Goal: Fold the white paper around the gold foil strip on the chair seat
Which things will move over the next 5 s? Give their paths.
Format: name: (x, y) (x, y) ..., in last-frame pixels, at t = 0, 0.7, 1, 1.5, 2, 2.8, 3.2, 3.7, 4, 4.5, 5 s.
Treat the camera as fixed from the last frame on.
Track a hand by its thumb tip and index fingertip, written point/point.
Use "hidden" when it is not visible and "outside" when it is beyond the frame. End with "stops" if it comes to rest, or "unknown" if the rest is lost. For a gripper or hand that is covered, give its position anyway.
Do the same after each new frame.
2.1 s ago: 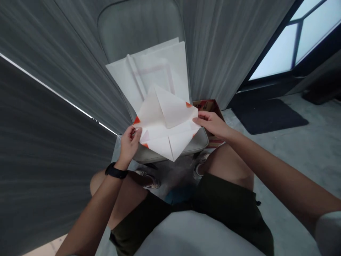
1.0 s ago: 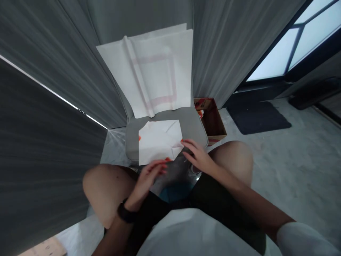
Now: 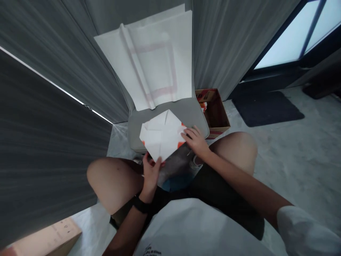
folded white paper with orange and gold foil strip: (163, 134) (173, 139) (172, 132) (170, 128) stops
left hand: (161, 157)/(152, 153) (152, 152)/(157, 145) (150, 145)/(154, 144) (151, 141)/(150, 145) (151, 142)/(150, 147) (149, 142)/(148, 141) (149, 142)/(149, 135) (146, 143)/(149, 136) (144, 146)/(153, 140) (166, 146)/(169, 136) (165, 148)/(168, 138)
right hand: (186, 139)/(180, 136) (195, 137)/(189, 133) (194, 133)/(191, 134) (190, 125)/(194, 130) (190, 124)/(194, 129) (193, 123)/(194, 126) (193, 124)/(194, 125) (193, 124)/(194, 123) stops

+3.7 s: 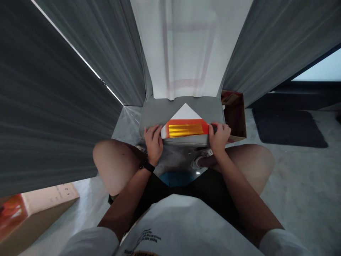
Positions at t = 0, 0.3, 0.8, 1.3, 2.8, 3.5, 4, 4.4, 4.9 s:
left hand: (159, 134)/(163, 127) (159, 137)/(168, 133) (178, 141)/(182, 132) (176, 143)/(181, 134) (173, 146)/(178, 135) (173, 145)/(177, 134) (170, 140)/(169, 128) (169, 139)/(167, 127) (169, 139)/(162, 127)
right hand: (211, 125)/(212, 124) (211, 125)/(211, 124) (211, 126)/(211, 124) (213, 124)/(212, 124) (216, 128)/(218, 119) (202, 139)/(208, 127) (204, 134)/(208, 125) stops

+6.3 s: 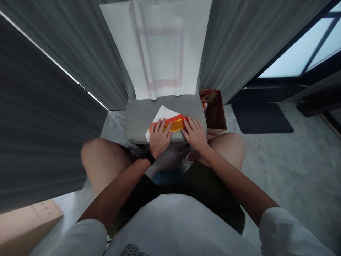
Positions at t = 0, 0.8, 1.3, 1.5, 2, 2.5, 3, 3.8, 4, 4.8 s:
folded white paper with orange and gold foil strip: (169, 122) (169, 122) (172, 122) (170, 125) (166, 125) (165, 126) (164, 126) (166, 124) (165, 120) (164, 112)
left hand: (171, 132)/(171, 122) (168, 128)/(163, 119) (166, 129)/(162, 119) (165, 131)/(164, 120) (163, 131)/(164, 121) (162, 131)/(162, 121) (159, 125)/(160, 120) (162, 111)/(163, 114) (164, 107)/(164, 110) (163, 99)/(165, 103)
right hand: (182, 131)/(184, 120) (180, 131)/(181, 121) (178, 128)/(179, 119) (182, 129)/(182, 121) (171, 129)/(171, 120) (165, 123)/(168, 115) (164, 118)/(166, 111) (164, 114)/(167, 112) (164, 102)/(167, 108) (165, 95)/(165, 100)

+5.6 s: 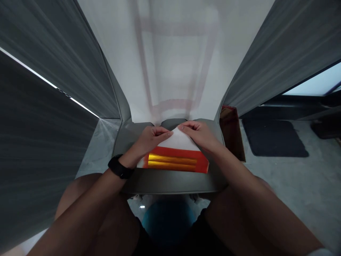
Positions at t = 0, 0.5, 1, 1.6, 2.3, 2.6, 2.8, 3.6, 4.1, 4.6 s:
folded white paper with orange and gold foil strip: (174, 154) (173, 146) (174, 143) (174, 146) (173, 149) (175, 151) (177, 150) (176, 150) (176, 151) (169, 153)
left hand: (173, 133)/(172, 137) (168, 127)/(165, 133) (171, 127)/(165, 132) (169, 127)/(166, 133) (168, 137)/(171, 130) (178, 145)/(179, 132) (177, 144)/(178, 132) (177, 144)/(173, 128) (173, 145)/(170, 131) (146, 161)/(145, 144)
right hand: (178, 126)/(177, 130) (179, 128)/(182, 139) (184, 131)/(185, 141) (192, 138)/(194, 148) (186, 143)/(180, 137) (185, 143)/(179, 137) (186, 144)/(179, 137) (179, 154)/(180, 138) (186, 155)/(192, 139) (186, 155)/(194, 139)

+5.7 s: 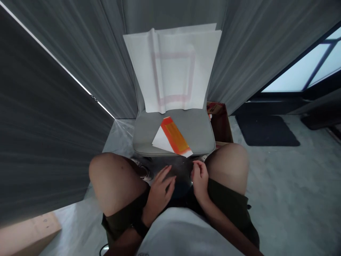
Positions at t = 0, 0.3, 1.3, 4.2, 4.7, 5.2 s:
folded white paper with orange and gold foil strip: (170, 138) (170, 138) (183, 153) (208, 113) hidden hidden
left hand: (171, 179)/(176, 175) (160, 148)/(157, 139) (174, 158)/(173, 158) (170, 139)/(171, 138) (146, 98)/(144, 94) (148, 104)/(146, 101)
right hand: (191, 162)/(189, 165) (178, 154)/(174, 159) (186, 160)/(183, 161) (211, 119)/(210, 124) (206, 93)/(208, 94) (202, 86)/(210, 89)

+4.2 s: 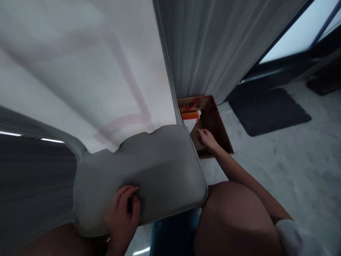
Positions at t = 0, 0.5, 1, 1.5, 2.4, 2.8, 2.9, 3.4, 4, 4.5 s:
white paper sheet with orange-bordered gold foil square: (85, 78) (85, 78) (85, 78) (85, 78) (108, 100) (132, 104) (127, 119) (141, 205) (150, 223) (97, 228)
left hand: (131, 197)/(135, 191) (63, 143)/(62, 134) (85, 142)/(83, 136) (79, 142)/(71, 131) (72, 146)/(61, 135) (55, 158)/(50, 147) (46, 162)/(47, 154) (25, 192)/(70, 190) (102, 219)/(108, 202) outside/(16, 224)
right hand: (196, 127)/(196, 133) (166, 110)/(174, 104) (160, 92)/(178, 90) (158, 93)/(173, 95) (172, 95)/(176, 94) (182, 125)/(186, 120) (188, 138)/(190, 132) (192, 182)/(196, 168) (203, 176)/(198, 178) (219, 205)/(215, 167)

